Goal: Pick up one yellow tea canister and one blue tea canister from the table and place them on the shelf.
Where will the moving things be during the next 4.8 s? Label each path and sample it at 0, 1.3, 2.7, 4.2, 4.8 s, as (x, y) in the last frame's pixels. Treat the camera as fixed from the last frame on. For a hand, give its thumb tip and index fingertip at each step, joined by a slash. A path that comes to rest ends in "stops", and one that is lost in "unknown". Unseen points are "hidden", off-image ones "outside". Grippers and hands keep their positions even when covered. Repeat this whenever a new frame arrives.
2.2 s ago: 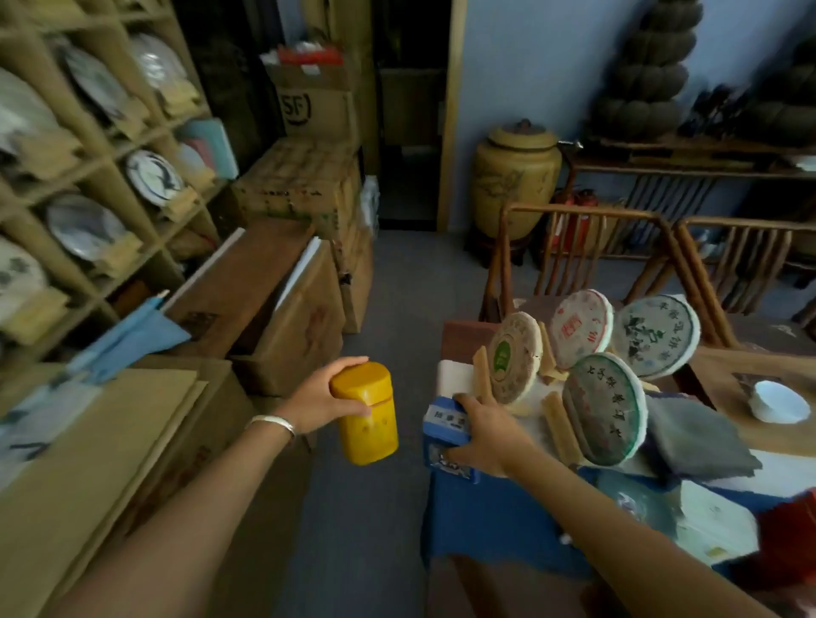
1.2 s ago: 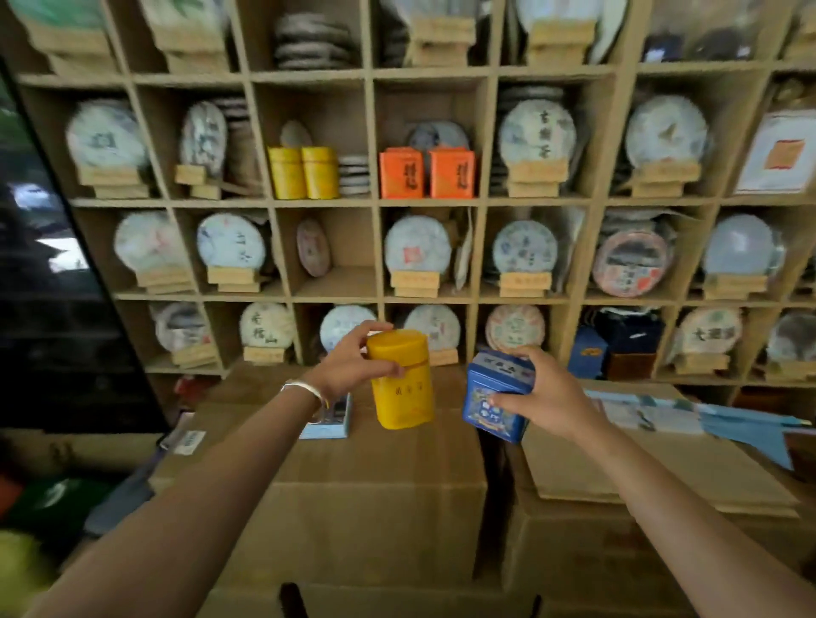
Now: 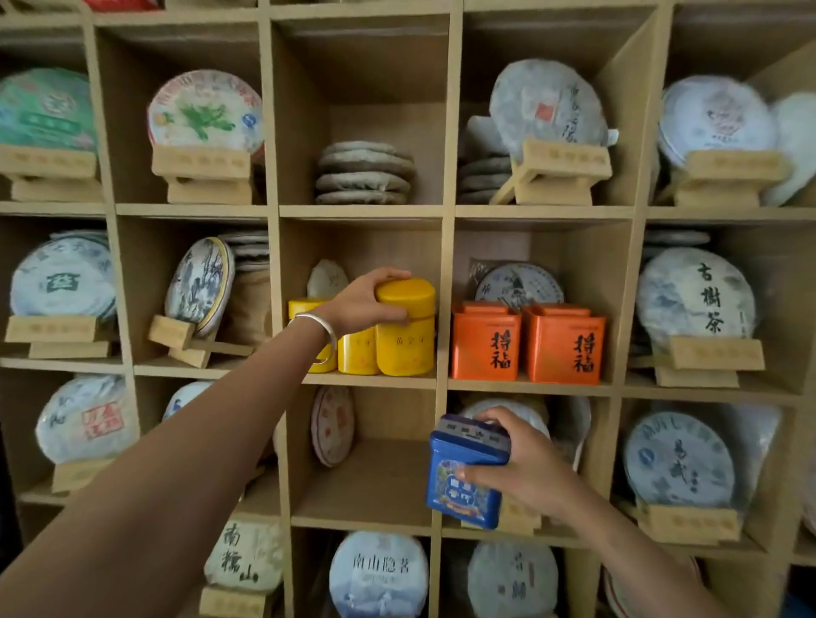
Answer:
blue tea canister: (467, 471) (422, 461) (415, 468) (349, 270) (348, 263)
left hand: (409, 318)/(413, 276) (412, 325)/(426, 292) (416, 324)/(425, 291) (337, 283)/(335, 257) (338, 279)/(328, 249)
right hand: (459, 473)/(471, 429) (414, 468)/(429, 426) (407, 476)/(421, 428) (348, 254)/(383, 232) (360, 252)/(382, 229)

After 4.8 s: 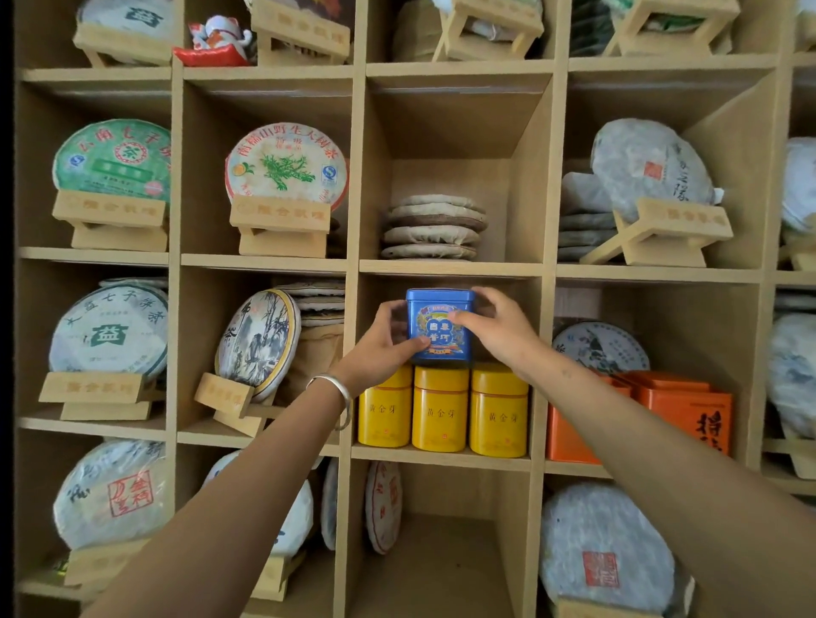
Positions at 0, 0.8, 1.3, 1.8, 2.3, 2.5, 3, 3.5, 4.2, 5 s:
blue tea canister: (440, 325) (440, 335) (444, 336) stops
left hand: (425, 342)/(411, 307) (425, 350)/(414, 313) (431, 352)/(415, 315) (422, 336)/(399, 286) (492, 525)/(503, 464) (495, 514)/(497, 454) (491, 501)/(487, 444) (492, 508)/(485, 446) (492, 511)/(488, 456) outside
right hand: (451, 312)/(469, 287) (449, 339)/(468, 308) (451, 337)/(473, 306) (474, 313)/(500, 287) (528, 498)/(523, 456) (525, 498)/(519, 449) (518, 493)/(517, 441) (522, 505)/(522, 448) (520, 515)/(517, 459) outside

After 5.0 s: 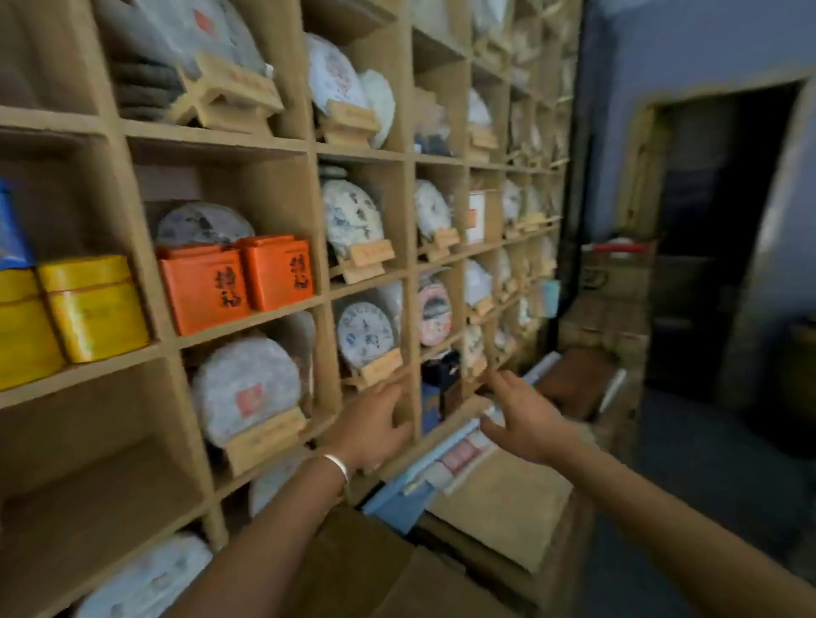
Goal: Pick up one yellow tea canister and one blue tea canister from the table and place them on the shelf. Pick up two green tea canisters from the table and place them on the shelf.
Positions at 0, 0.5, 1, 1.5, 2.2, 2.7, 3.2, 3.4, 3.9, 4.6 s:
green tea canister with pink lid: hidden hidden outside outside outside outside outside outside outside (359, 354)
green tea canister with pink lid: hidden outside outside outside outside outside outside outside (788, 584) (429, 326)
left hand: (413, 418)/(411, 395) outside outside outside outside outside outside outside outside/(682, 615) (370, 332)/(292, 329)
right hand: (478, 414)/(478, 375) outside outside outside outside outside outside outside outside/(799, 531) (449, 308)/(443, 295)

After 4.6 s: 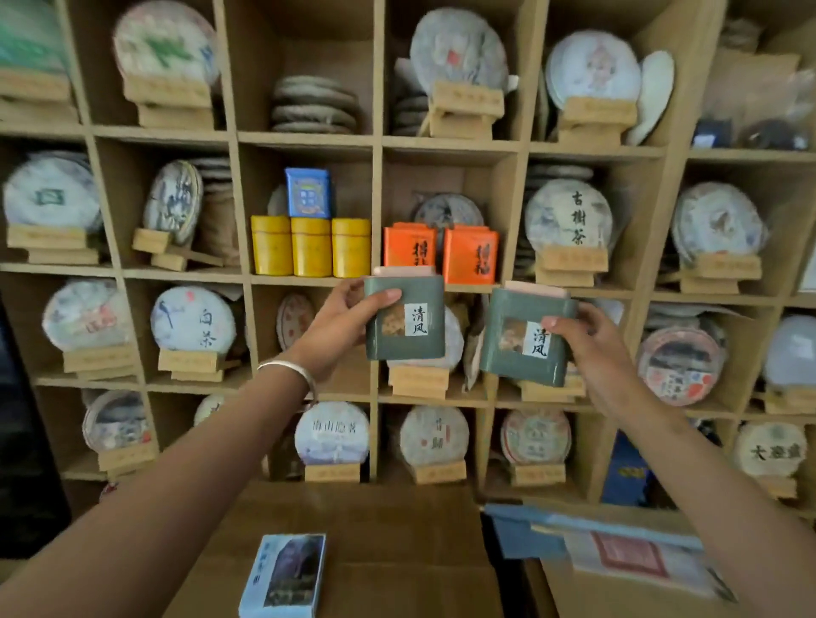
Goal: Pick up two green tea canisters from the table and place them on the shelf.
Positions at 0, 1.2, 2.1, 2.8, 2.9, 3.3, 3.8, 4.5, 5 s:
green tea canister with pink lid: (405, 313) (421, 186) (426, 202) (422, 201) (422, 201) (423, 200) (418, 200) stops
green tea canister with pink lid: (528, 334) (471, 194) (473, 204) stops
left hand: (397, 293)/(379, 280) (416, 166)/(411, 162) (421, 181)/(406, 168) (421, 167)/(406, 168) (423, 165)/(407, 164) (431, 172)/(431, 169) (430, 177)/(430, 166) stops
right hand: (539, 319)/(551, 306) (478, 181)/(487, 170) (479, 183)/(486, 181) (466, 169)/(486, 179) (462, 169)/(486, 180) (465, 171)/(479, 182) (465, 180)/(482, 156) (468, 193)/(470, 172) (468, 186)/(468, 171)

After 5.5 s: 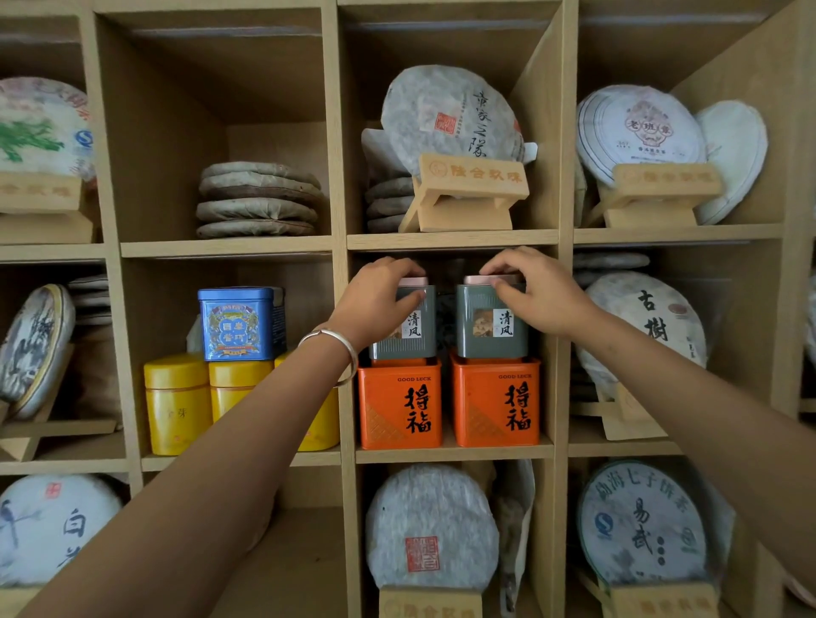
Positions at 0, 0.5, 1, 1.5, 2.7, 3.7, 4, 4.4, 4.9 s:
left hand: (422, 290)/(423, 272) (421, 287)/(422, 273) (422, 286)/(422, 263) (466, 357)/(474, 322) (487, 372)/(462, 318) (484, 371)/(458, 317) (485, 370)/(460, 314) (406, 369)/(392, 315) (390, 368)/(361, 320)
right hand: (493, 283)/(482, 275) (486, 289)/(482, 273) (484, 292)/(480, 268) (525, 340)/(524, 299) (515, 370)/(529, 314) (515, 373)/(531, 317) (515, 373)/(530, 318) (495, 370)/(500, 318) (410, 365)/(421, 313)

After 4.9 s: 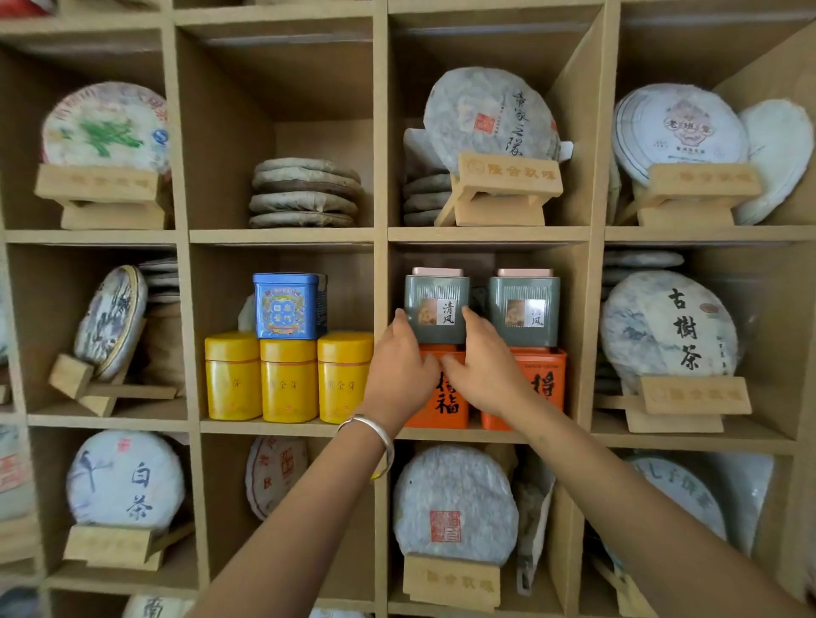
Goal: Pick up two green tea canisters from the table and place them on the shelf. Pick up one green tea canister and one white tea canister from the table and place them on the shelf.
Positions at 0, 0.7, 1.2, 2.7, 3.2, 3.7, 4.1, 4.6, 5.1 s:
left hand: (423, 352)/(397, 306) (421, 352)/(399, 306) (422, 354)/(401, 304) outside unknown
right hand: (442, 350)/(454, 302) (453, 351)/(462, 300) (450, 353)/(461, 302) outside unknown

